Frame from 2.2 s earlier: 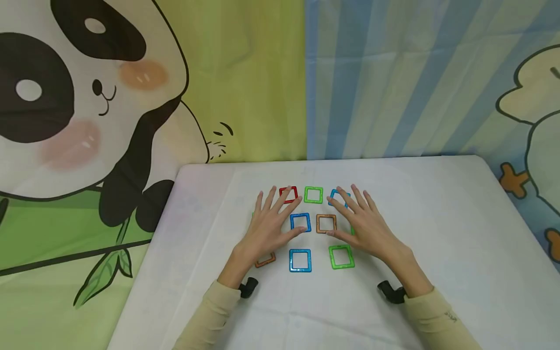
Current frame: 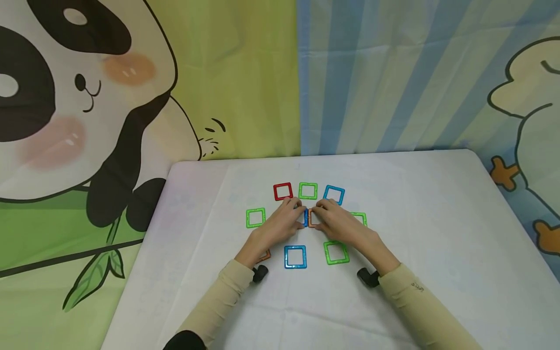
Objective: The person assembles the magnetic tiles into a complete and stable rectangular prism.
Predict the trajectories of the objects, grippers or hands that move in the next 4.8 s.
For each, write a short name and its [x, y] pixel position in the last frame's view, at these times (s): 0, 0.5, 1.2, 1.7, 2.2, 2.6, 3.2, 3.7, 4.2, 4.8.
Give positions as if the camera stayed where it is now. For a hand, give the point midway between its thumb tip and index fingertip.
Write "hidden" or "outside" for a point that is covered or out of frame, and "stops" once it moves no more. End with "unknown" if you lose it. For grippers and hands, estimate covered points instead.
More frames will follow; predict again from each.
green square magnetic tile: [255, 218] [255, 218] [259, 219] [261, 218] [267, 215] [269, 214] [274, 212] [279, 211] [282, 211] [284, 213]
left hand: [304, 218] [290, 216] [263, 219] [261, 217] [268, 214] [272, 212] [277, 210] [282, 211] stops

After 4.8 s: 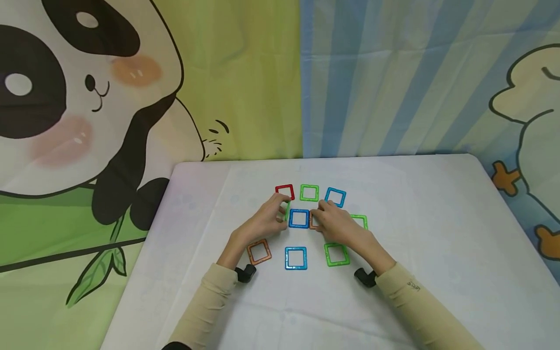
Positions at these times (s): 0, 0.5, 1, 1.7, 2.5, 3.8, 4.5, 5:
blue square magnetic tile: [296, 258] [296, 258] [296, 258] [296, 258] [296, 258] [295, 258] [299, 242] [299, 233]
right hand: [310, 221] [311, 221] [310, 222] [308, 226] [289, 257] [290, 249] [295, 237] [296, 229]

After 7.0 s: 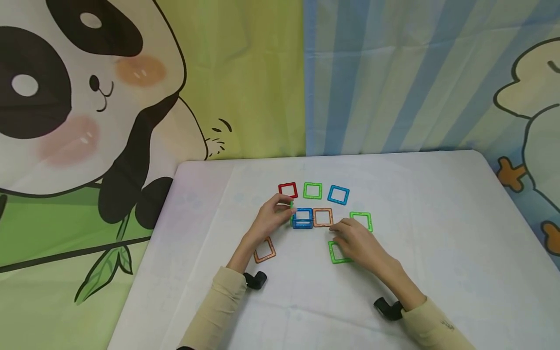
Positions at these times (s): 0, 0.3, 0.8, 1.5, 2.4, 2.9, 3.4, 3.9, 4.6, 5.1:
green square magnetic tile: [340, 252] [340, 252] [340, 252] [338, 243] [327, 231] [324, 226] stops
right hand: [330, 236] [332, 243] [332, 244] [330, 235] [319, 224] [316, 222] [315, 221] [314, 222] [318, 221] [341, 225]

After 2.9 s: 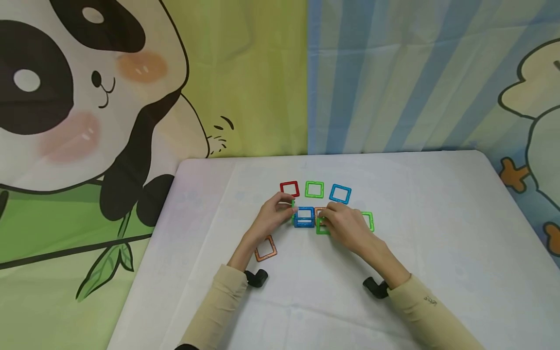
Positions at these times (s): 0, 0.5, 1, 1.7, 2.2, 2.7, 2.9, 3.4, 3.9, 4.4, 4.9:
green square magnetic tile: [365, 222] [365, 222] [365, 222] [365, 222] [365, 222] [360, 221] [360, 221] [360, 222] [358, 222] [354, 222] [351, 220]
right hand: [318, 221] [317, 220] [316, 221] [320, 220] [343, 225] [353, 223] [353, 222] [353, 221] [353, 221] [350, 223] [343, 220]

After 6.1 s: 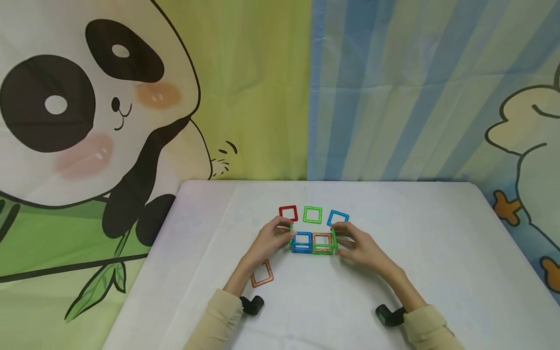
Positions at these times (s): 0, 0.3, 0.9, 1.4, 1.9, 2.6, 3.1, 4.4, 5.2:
orange square magnetic tile: [323, 242] [323, 242] [323, 242] [323, 242] [322, 242] [323, 247] [320, 253] [302, 267] [301, 267]
blue square magnetic tile: [302, 249] [302, 249] [302, 249] [302, 249] [302, 249] [300, 246] [297, 247] [290, 247] [289, 247]
green square magnetic tile: [323, 250] [323, 250] [323, 250] [323, 250] [324, 249] [321, 254] [315, 261] [290, 268] [290, 268]
green square magnetic tile: [334, 240] [334, 240] [334, 239] [334, 240] [334, 240] [334, 249] [330, 259] [302, 278] [302, 278]
right hand: [333, 240] [333, 240] [332, 239] [340, 230] [333, 233] [335, 242] [335, 254] [315, 274] [336, 225]

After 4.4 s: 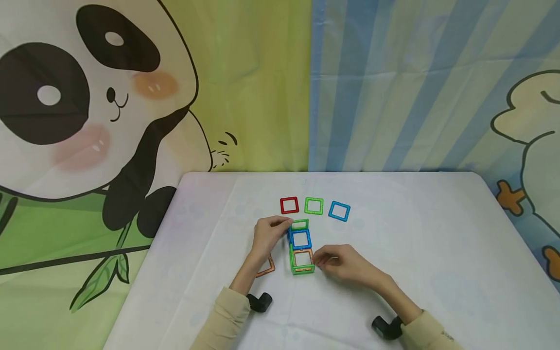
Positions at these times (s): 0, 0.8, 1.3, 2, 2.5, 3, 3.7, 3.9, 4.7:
blue square magnetic tile: [339, 211] [339, 211] [338, 211] [337, 214] [335, 221] [327, 228] [319, 229] [316, 231] [312, 233]
right hand: [316, 266] [337, 217] [335, 211] [335, 212] [331, 221] [324, 228] [317, 231] [315, 231] [309, 233]

